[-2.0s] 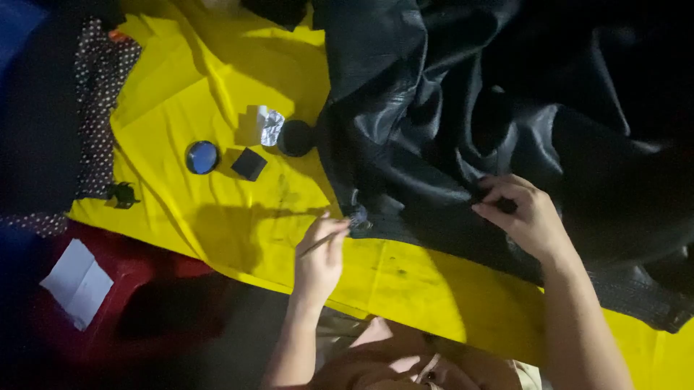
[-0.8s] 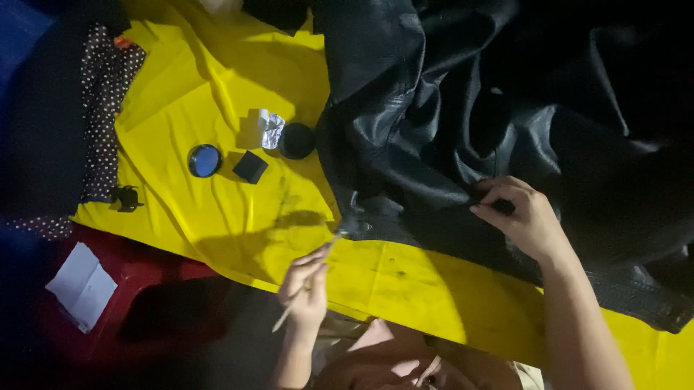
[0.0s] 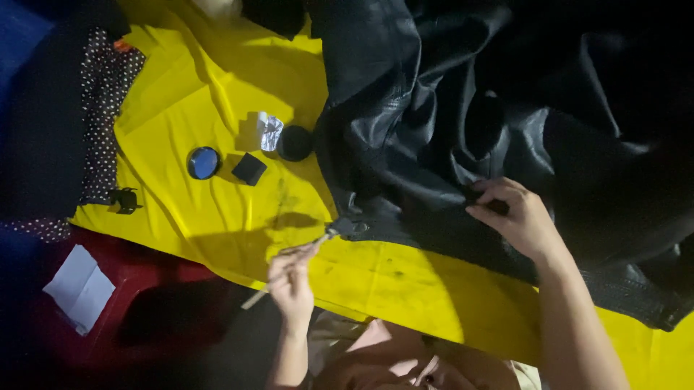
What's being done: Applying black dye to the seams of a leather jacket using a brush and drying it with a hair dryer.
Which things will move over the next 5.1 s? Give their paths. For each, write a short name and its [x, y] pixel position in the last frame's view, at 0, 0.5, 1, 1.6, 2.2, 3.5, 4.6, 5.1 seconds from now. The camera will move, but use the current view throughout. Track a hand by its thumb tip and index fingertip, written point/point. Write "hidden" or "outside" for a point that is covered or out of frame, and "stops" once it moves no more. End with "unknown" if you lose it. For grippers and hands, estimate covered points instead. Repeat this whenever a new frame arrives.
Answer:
wooden stick brush with dark swab tip: [298, 263] [296, 263] [377, 277] [321, 268] [367, 268] [351, 283] [374, 298] [403, 302]
left hand: [305, 259]/[304, 255] [301, 258]/[307, 255] [388, 286]/[388, 286] [330, 260]/[331, 258] [383, 266]/[377, 271] [351, 278]/[358, 272] [385, 310]/[378, 298] [414, 319]/[421, 313]
right hand: [478, 212]/[474, 210] [474, 212]/[473, 212] [474, 212]/[473, 211] [475, 214]/[475, 212] [476, 213]/[474, 211] [429, 271]/[420, 239] [450, 272]/[435, 264] [452, 244]/[439, 227]

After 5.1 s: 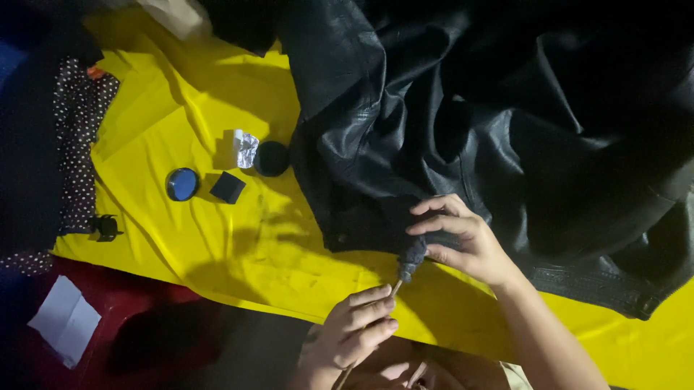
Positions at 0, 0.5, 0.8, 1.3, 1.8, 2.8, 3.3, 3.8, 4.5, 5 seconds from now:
wooden stick brush with dark swab tip: [380, 311] [385, 312] [279, 290] [366, 280] [343, 279] [355, 272] [262, 277] [309, 227] [281, 272] [420, 299]
left hand: [392, 328]/[396, 321] [408, 342]/[410, 314] [286, 276]/[288, 266] [369, 293]/[385, 280] [354, 276]/[355, 269] [367, 262]/[366, 258] [270, 272]/[276, 258] [339, 215]/[311, 187] [281, 264]/[290, 246] [423, 300]/[424, 303]
right hand: [424, 250]/[412, 234] [421, 262]/[417, 246] [482, 194]/[491, 153] [497, 185]/[496, 166] [506, 174]/[502, 161] [514, 172]/[512, 165] [616, 222]/[595, 223] [647, 320]/[666, 296] [585, 305]/[589, 292] [594, 326]/[599, 324]

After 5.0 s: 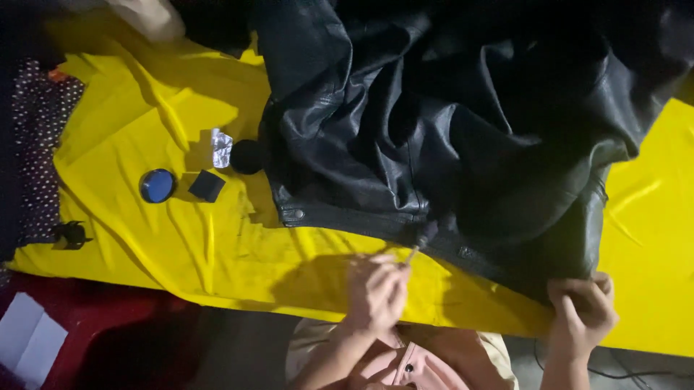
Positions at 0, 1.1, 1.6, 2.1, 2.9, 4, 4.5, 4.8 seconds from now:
wooden stick brush with dark swab tip: [401, 271] [385, 265] [200, 217] [228, 188] [394, 257] [404, 263] [393, 273] [400, 277]
left hand: [405, 270]/[405, 275] [392, 276]/[392, 274] [204, 221]/[207, 217] [238, 177]/[238, 180] [403, 270]/[399, 270] [411, 267]/[410, 268] [385, 278]/[392, 269] [379, 282]/[399, 269]

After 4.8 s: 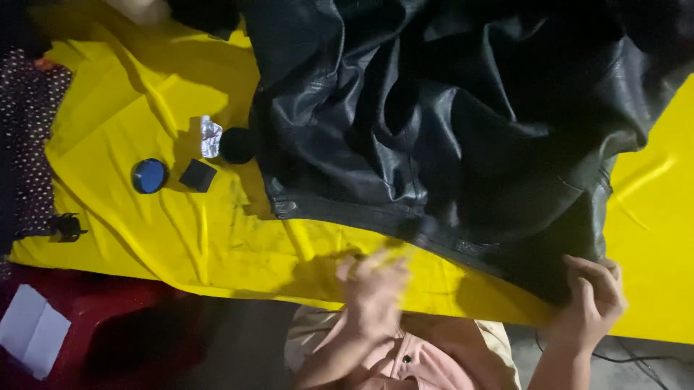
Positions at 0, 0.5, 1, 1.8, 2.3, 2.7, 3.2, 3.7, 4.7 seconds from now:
wooden stick brush with dark swab tip: [395, 268] [378, 262] [397, 267] [337, 263] [403, 270] [363, 260] [313, 262] [215, 183] [456, 290]
left hand: [373, 273]/[394, 259] [383, 271]/[381, 264] [391, 299]/[398, 283] [338, 277]/[343, 267] [406, 279]/[410, 272] [359, 270]/[367, 259] [320, 273]/[318, 260] [221, 176]/[216, 167] [444, 313]/[452, 314]

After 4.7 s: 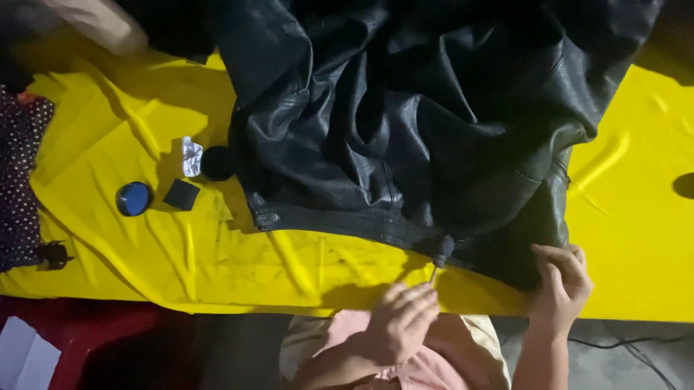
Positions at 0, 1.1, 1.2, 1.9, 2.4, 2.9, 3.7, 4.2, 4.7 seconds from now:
wooden stick brush with dark swab tip: [429, 285] [400, 280] [404, 279] [373, 270] [398, 283] [400, 282] [187, 196] [292, 253] [381, 272]
black leather jacket: [403, 119] [394, 121] [393, 121] [387, 120] [384, 121] [387, 121] [383, 115] [384, 117] [391, 120]
left hand: [419, 308]/[428, 308] [395, 302]/[399, 295] [401, 300]/[407, 291] [377, 290]/[385, 282] [393, 302]/[396, 305] [390, 307]/[404, 301] [178, 189]/[182, 179] [283, 272]/[281, 270] [380, 297]/[394, 286]

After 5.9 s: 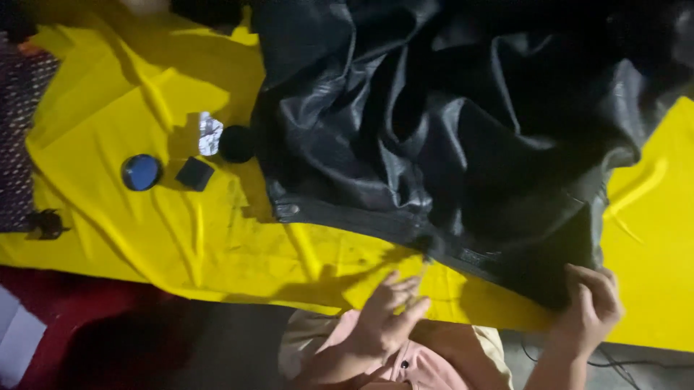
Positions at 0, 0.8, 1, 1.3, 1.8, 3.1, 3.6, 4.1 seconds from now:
wooden stick brush with dark swab tip: [418, 282] [452, 296] [399, 268] [370, 257] [389, 260] [369, 255] [226, 243] [210, 173]
black leather jacket: [441, 119] [455, 120] [453, 121] [454, 119] [454, 118] [443, 116] [428, 108] [429, 113]
left hand: [418, 304]/[421, 301] [449, 321]/[457, 314] [387, 289]/[399, 279] [362, 254]/[371, 248] [379, 257]/[387, 249] [361, 253]/[371, 246] [208, 245]/[236, 241] [202, 165]/[210, 165]
right hand: [570, 279]/[571, 269] [573, 276]/[573, 267] [558, 294]/[567, 267] [552, 311]/[558, 294] [557, 300]/[556, 296] [560, 301]/[557, 295] [539, 295]/[545, 286] [535, 304]/[530, 296]

